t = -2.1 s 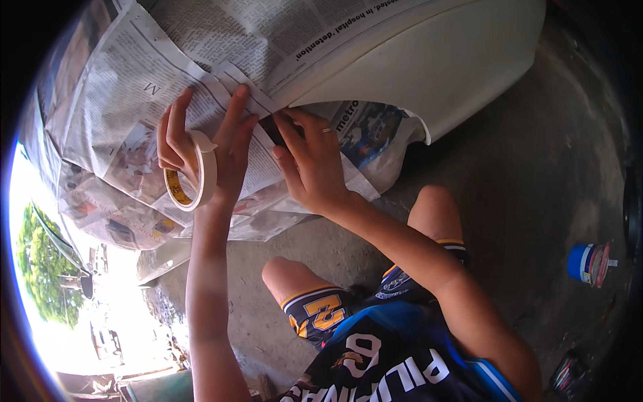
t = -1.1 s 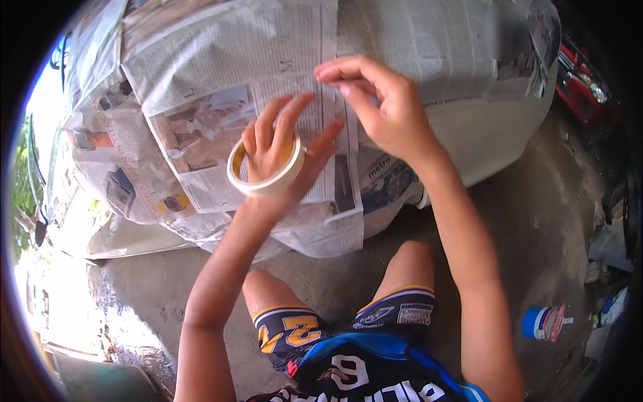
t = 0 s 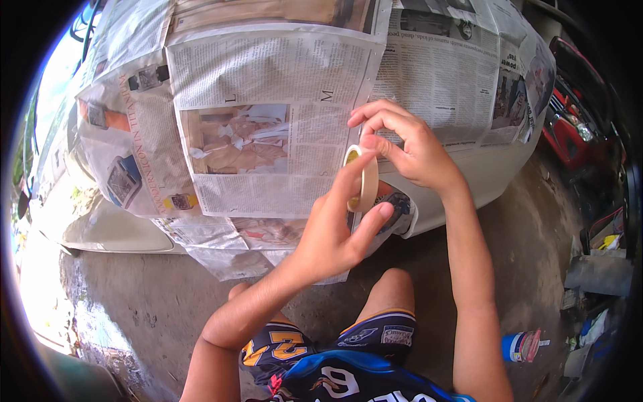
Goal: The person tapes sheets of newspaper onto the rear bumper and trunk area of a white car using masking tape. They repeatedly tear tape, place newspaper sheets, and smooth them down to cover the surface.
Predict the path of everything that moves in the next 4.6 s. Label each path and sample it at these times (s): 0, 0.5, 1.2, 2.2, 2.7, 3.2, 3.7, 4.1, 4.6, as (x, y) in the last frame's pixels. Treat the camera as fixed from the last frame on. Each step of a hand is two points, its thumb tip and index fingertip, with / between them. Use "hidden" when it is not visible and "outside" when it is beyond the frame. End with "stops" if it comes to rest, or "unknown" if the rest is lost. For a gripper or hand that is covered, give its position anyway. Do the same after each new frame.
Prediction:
roll of masking tape: (361, 179) (346, 206) (350, 207) (344, 273) (316, 290) (305, 243) (302, 208) (307, 199) (306, 227)
strip of masking tape: hidden hidden hidden hidden hidden (360, 240) (343, 195) (354, 190) (356, 205)
left hand: (385, 206)/(381, 165) (361, 171)/(362, 186) (354, 166)/(360, 175) (342, 285)/(333, 248) (301, 281)/(309, 266) (342, 246)/(340, 241) (346, 197)/(343, 193) (348, 185)/(350, 180) (349, 200)/(346, 196)
right hand: (362, 148)/(369, 144) (364, 132)/(373, 135) (348, 158)/(348, 123) (353, 270)/(355, 265) (468, 260)/(458, 253) (372, 254)/(370, 232) (325, 221)/(334, 202) (344, 217)/(351, 205) (366, 240)/(372, 231)

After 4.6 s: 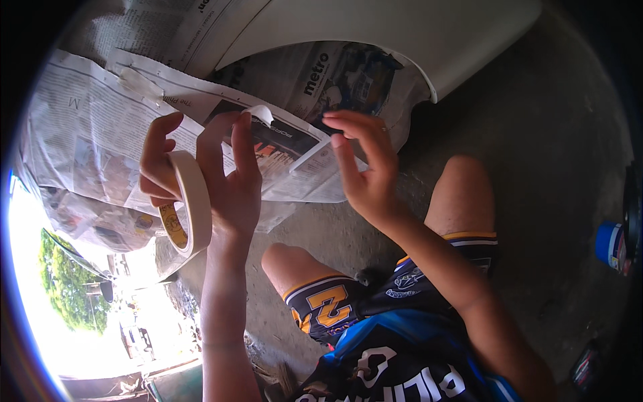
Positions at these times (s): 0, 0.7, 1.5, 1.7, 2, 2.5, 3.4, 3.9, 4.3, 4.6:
roll of masking tape: (184, 204) (159, 172) (139, 159) (138, 159) (138, 150) (109, 164) (204, 272) (294, 292) (298, 291) (302, 291)
strip of masking tape: (258, 114) (229, 85) (218, 72) (219, 69) hidden hidden hidden hidden hidden hidden
left hand: (241, 116)/(227, 118) (220, 90)/(209, 92) (205, 81)/(192, 82) (206, 81)/(194, 80) (210, 79)/(198, 73) (197, 73)/(160, 76) (248, 213)/(228, 214) (334, 269)/(325, 266) (335, 275)/(328, 270) (338, 277)/(328, 272)
right hand: (335, 142)/(334, 125) (245, 91)/(249, 88) (233, 81)/(240, 73) (237, 78)/(238, 63) (231, 69)/(228, 66) (231, 64)/(236, 57) (276, 90)/(273, 79) (262, 74)/(262, 54) (248, 19)/(240, 5) (236, 30)/(218, 9)

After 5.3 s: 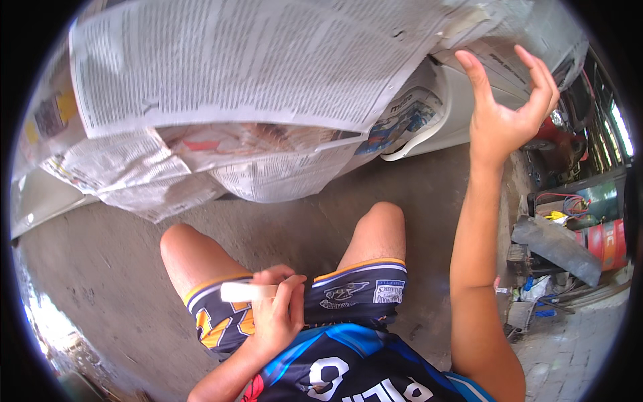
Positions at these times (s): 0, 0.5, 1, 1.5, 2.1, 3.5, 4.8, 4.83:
roll of masking tape: (248, 292) (291, 272) (286, 274) (302, 248) (332, 233) (281, 223) (282, 243) (282, 244)
strip of masking tape: hidden (438, 53) (415, 47) stops
left hand: (295, 288)/(299, 277) (309, 282)/(293, 245) (302, 287)/(289, 252) (305, 269)/(297, 224) (333, 257)/(312, 203) (309, 264)/(301, 202) (296, 274)/(292, 215) (295, 273)/(291, 215)
right hand: (464, 54)/(512, 52) (472, 46)/(512, 52) (366, 192)/(373, 177) (311, 257)/(315, 240) (349, 241)/(355, 229) (319, 239)/(319, 230) (314, 254)/(317, 248) (312, 255)/(316, 249)

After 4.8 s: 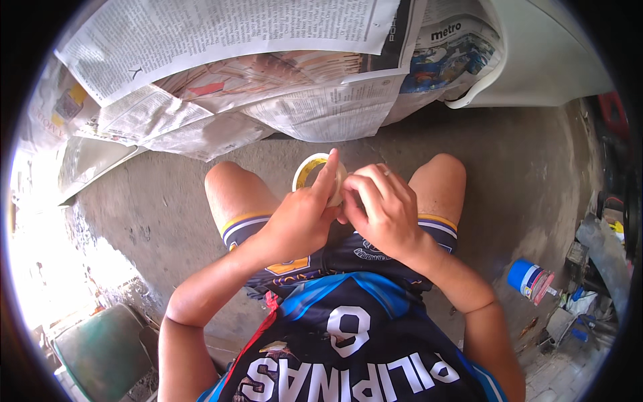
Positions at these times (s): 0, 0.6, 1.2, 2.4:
roll of masking tape: (318, 179) (296, 164) (292, 185) outside
strip of masking tape: hidden hidden (317, 176) outside
left hand: (330, 212)/(331, 149) (297, 166)/(294, 132) (275, 181)/(279, 156) outside
right hand: (349, 195)/(351, 188) (305, 171)/(311, 164) (342, 174)/(348, 176) (337, 4)/outside

